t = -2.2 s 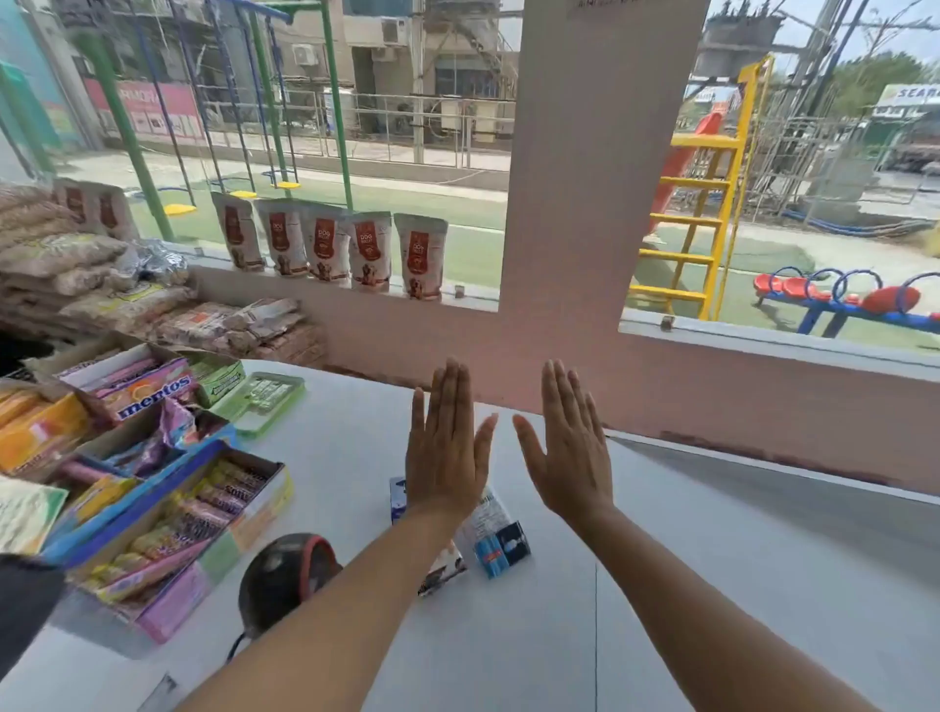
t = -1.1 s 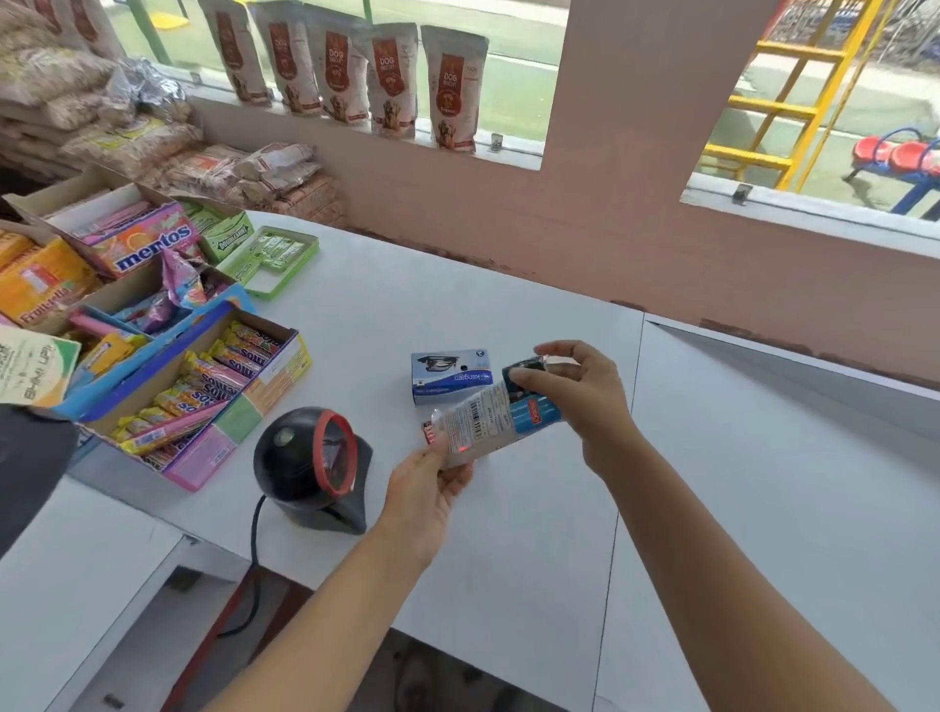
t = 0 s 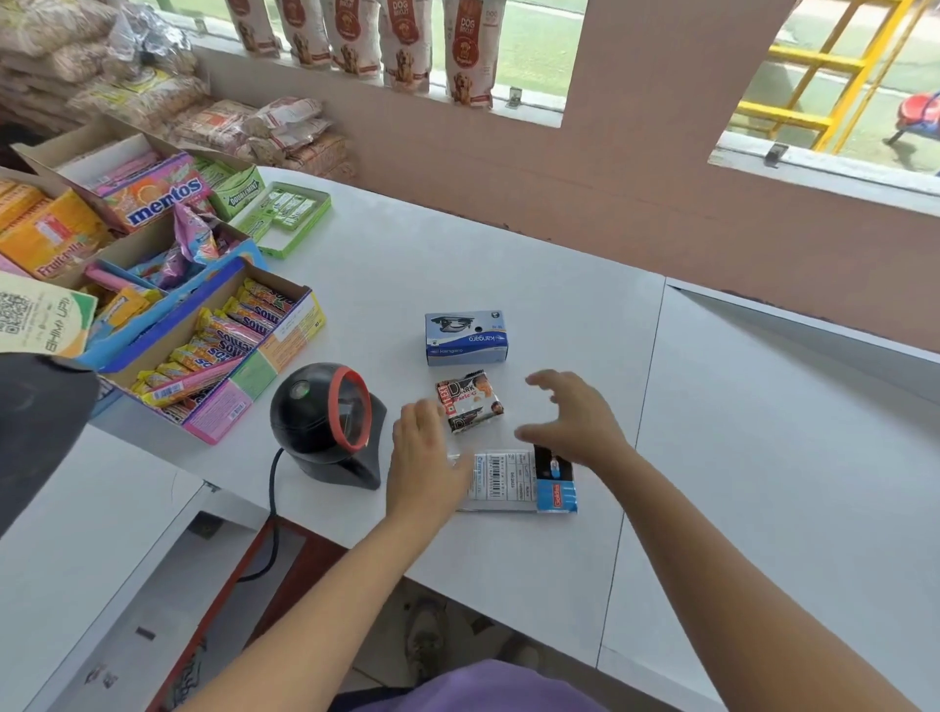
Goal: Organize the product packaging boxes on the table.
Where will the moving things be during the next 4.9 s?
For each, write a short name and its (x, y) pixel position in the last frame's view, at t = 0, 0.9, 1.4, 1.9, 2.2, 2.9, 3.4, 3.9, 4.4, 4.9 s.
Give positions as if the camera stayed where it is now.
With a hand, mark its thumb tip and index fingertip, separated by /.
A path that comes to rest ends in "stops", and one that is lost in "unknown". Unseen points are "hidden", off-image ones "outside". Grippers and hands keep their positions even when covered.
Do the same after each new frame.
small printed silver packet: (468, 401) (518, 383) (492, 391) (443, 399) (449, 403) (511, 421) stops
blue Kangaro box: (466, 336) (466, 336) (466, 336) (466, 336) (466, 336) (466, 336) (492, 329) (466, 361) (484, 355) (512, 373)
left hand: (464, 447)/(444, 410) (500, 382)/(514, 384) (463, 393)/(493, 392) (445, 409)/(462, 395) (440, 401)/(461, 397) (460, 353)/(434, 354) (485, 356)/(458, 358) (471, 425)/(444, 373) (464, 415)/(466, 369) (478, 405)/(470, 385)
right hand: (519, 431)/(527, 379) (535, 353)/(511, 393) (505, 362)/(489, 351) (423, 346)/(453, 356) (446, 352)/(448, 361) (518, 364)/(527, 350) (515, 341)/(521, 322) (493, 377)/(493, 328) (513, 347)/(522, 327) (526, 399)/(532, 380)

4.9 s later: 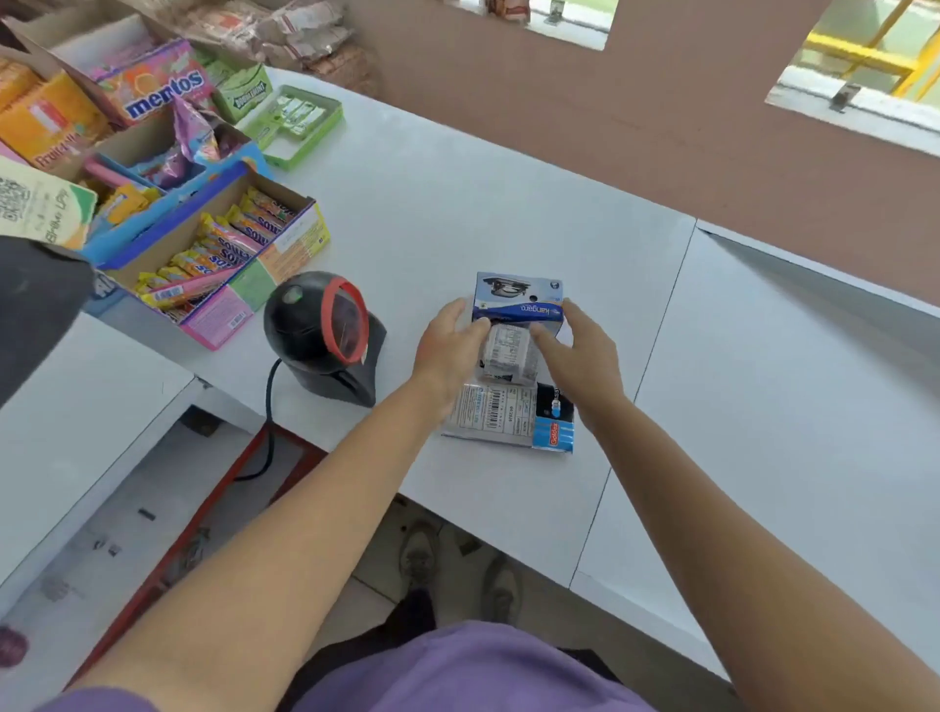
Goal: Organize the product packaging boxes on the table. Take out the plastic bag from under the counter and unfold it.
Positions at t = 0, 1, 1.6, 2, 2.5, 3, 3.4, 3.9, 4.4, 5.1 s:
white plastic bag with red print: hidden (2, 704) outside outside (448, 425) (586, 196) (567, 114) (520, 104) (525, 132) (549, 150)
left hand: (479, 330)/(474, 312) outside outside outside (493, 237)/(497, 267) (531, 101)/(556, 103) (542, 65)/(573, 57) (472, 36)/(468, 37) (504, 7)/(508, 26) (546, 174)/(448, 168)
right hand: (530, 330)/(539, 313) (138, 663)/(54, 658) (110, 695)/outside (132, 651)/(142, 651) (529, 370)/(503, 370) (611, 135)/(599, 112) (583, 66)/(583, 85) (590, 74)/(596, 92) (592, 128)/(698, 18) (653, 146)/(640, 144)

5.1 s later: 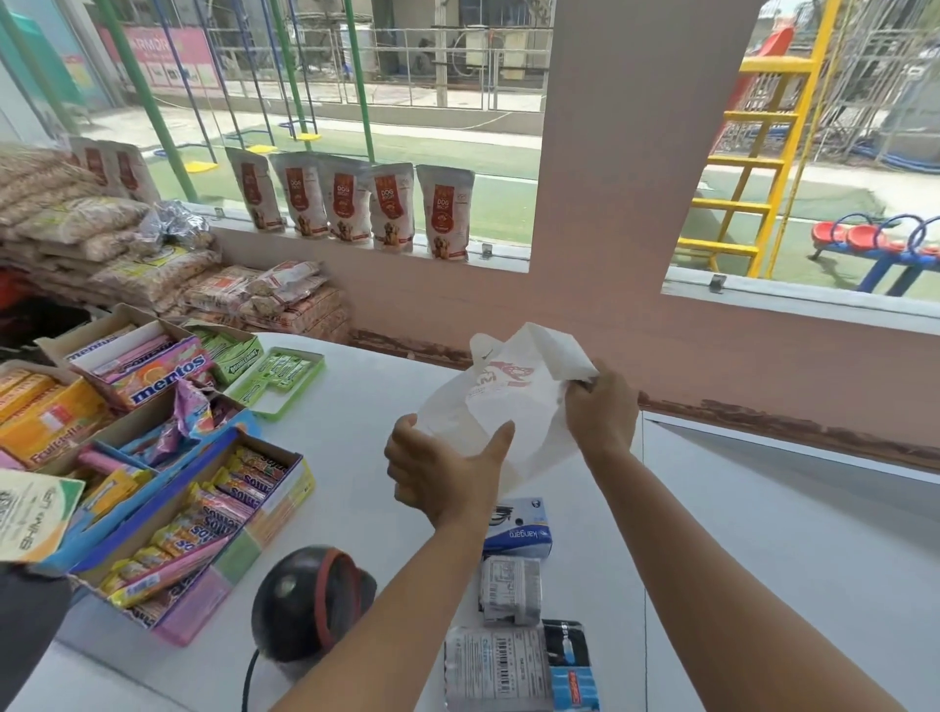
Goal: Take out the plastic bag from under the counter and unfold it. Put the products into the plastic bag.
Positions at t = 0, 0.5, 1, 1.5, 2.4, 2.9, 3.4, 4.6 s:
flat silver and blue packet: (521, 668) (521, 668) (521, 668) (521, 668) (521, 668) (521, 668) (521, 668) (541, 614)
small printed silver packet: (511, 589) (511, 589) (511, 589) (511, 589) (511, 589) (511, 589) (519, 465) (474, 449)
blue Kangaro box: (519, 529) (519, 529) (509, 525) (548, 453) (490, 423) (506, 473) stops
white plastic bag with red print: (507, 404) (509, 397) (496, 439) (482, 403) (460, 412) (465, 426) (467, 425) (462, 441)
left hand: (509, 427)/(424, 428) (469, 391)/(463, 417) (459, 370)/(443, 413) (447, 376)/(466, 377) (383, 390)/(416, 382) (426, 408)/(454, 401) (457, 413)/(485, 417) (450, 446)/(465, 445)
right hand: (588, 388)/(577, 384) (546, 415)/(574, 393) (519, 546)/(525, 505) (558, 454)/(555, 439) (487, 428)/(509, 411) (490, 513)/(494, 485) (523, 464)/(501, 455) (547, 626)/(567, 601)

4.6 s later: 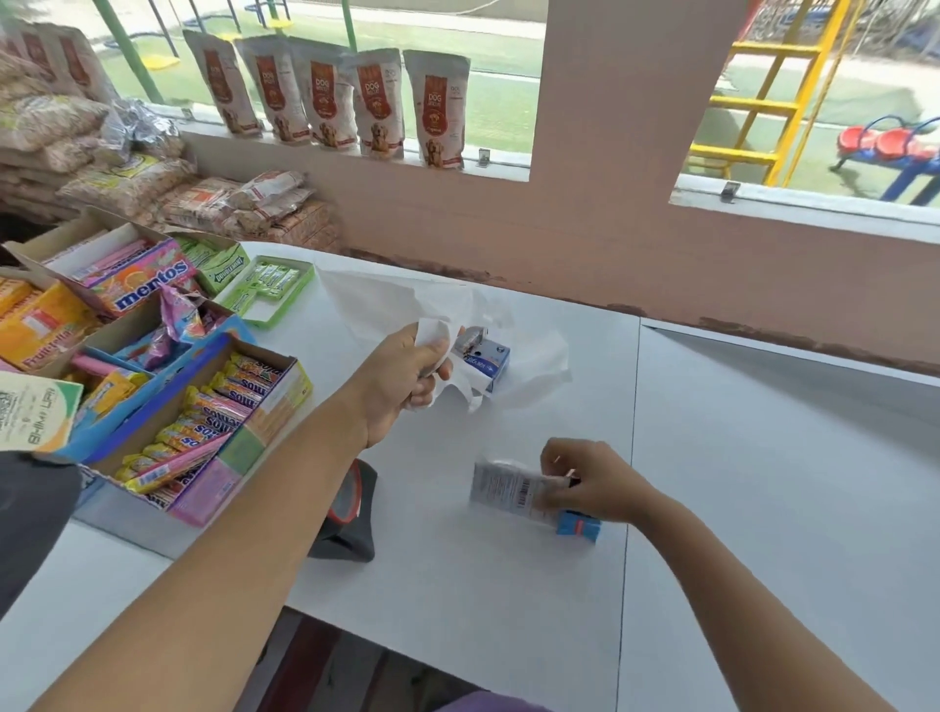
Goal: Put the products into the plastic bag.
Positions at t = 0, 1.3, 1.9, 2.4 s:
white plastic bag with red print: (455, 335) (468, 249) (530, 248) (502, 388)
left hand: (443, 339)/(459, 338) (421, 80)/(430, 87) (498, 124)/(497, 171) (458, 475)/(441, 474)
right hand: (536, 505)/(556, 484) (578, 155)/(577, 150) (610, 168)/(633, 165) (534, 460)/(553, 447)

